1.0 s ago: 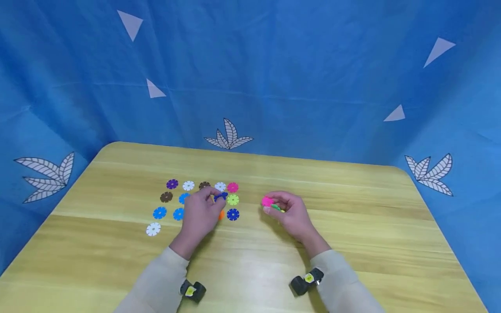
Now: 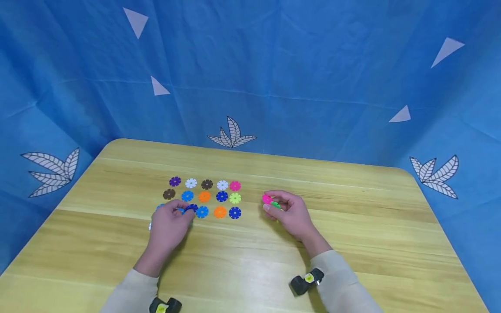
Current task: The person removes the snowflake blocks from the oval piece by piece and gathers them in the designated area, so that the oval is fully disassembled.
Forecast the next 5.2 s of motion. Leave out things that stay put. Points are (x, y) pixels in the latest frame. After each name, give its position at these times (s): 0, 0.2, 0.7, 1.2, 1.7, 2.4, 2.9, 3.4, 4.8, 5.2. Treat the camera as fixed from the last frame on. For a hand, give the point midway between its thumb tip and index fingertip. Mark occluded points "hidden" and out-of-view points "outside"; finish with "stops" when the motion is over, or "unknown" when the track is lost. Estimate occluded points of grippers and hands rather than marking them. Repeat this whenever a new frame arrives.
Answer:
dark blue snowflake block: (190, 208) (185, 213) (181, 224) (176, 228) stops
pink snowflake block: (267, 199) (266, 199) (267, 199) (267, 200) (268, 200) (268, 197) (263, 204) (263, 200) (264, 204) (255, 205)
left hand: (196, 210) (191, 215) (187, 225) (180, 230) (179, 227) (191, 220) (209, 216) (233, 210) (271, 206) (262, 206)

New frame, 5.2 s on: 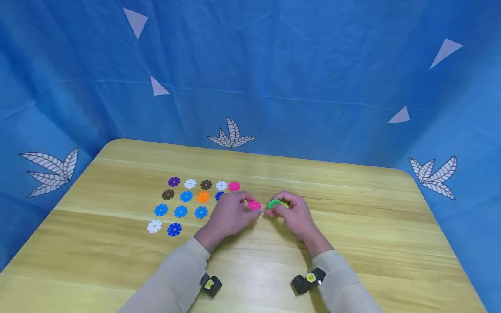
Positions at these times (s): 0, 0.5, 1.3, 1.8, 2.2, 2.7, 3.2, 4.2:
pink snowflake block: (254, 205) (236, 211) (204, 225) (198, 229) stops
green snowflake block: (273, 203) (270, 204) (270, 204) (270, 204) (270, 203) (265, 202) (260, 202) (258, 204)
yellow-green snowflake block: (283, 204) (280, 205) (280, 206) (279, 205) (277, 205) (272, 204) (269, 204) (267, 205)
left hand: (261, 206) (244, 212) (211, 224) (205, 228) (202, 227) (217, 219) (241, 208) (261, 206)

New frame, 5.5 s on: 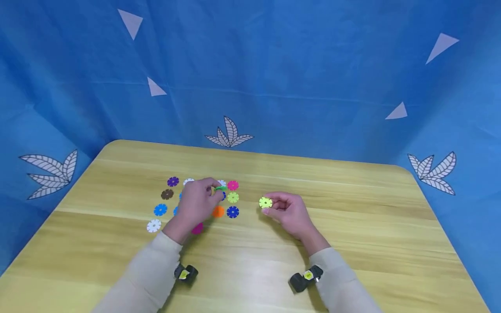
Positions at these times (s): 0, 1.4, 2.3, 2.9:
green snowflake block: (221, 189) (215, 227) stops
yellow-green snowflake block: (265, 203) (266, 202) (248, 215) hidden
left hand: (227, 193) (220, 227) (218, 219) unknown
right hand: (264, 204) (265, 203) (247, 216) unknown

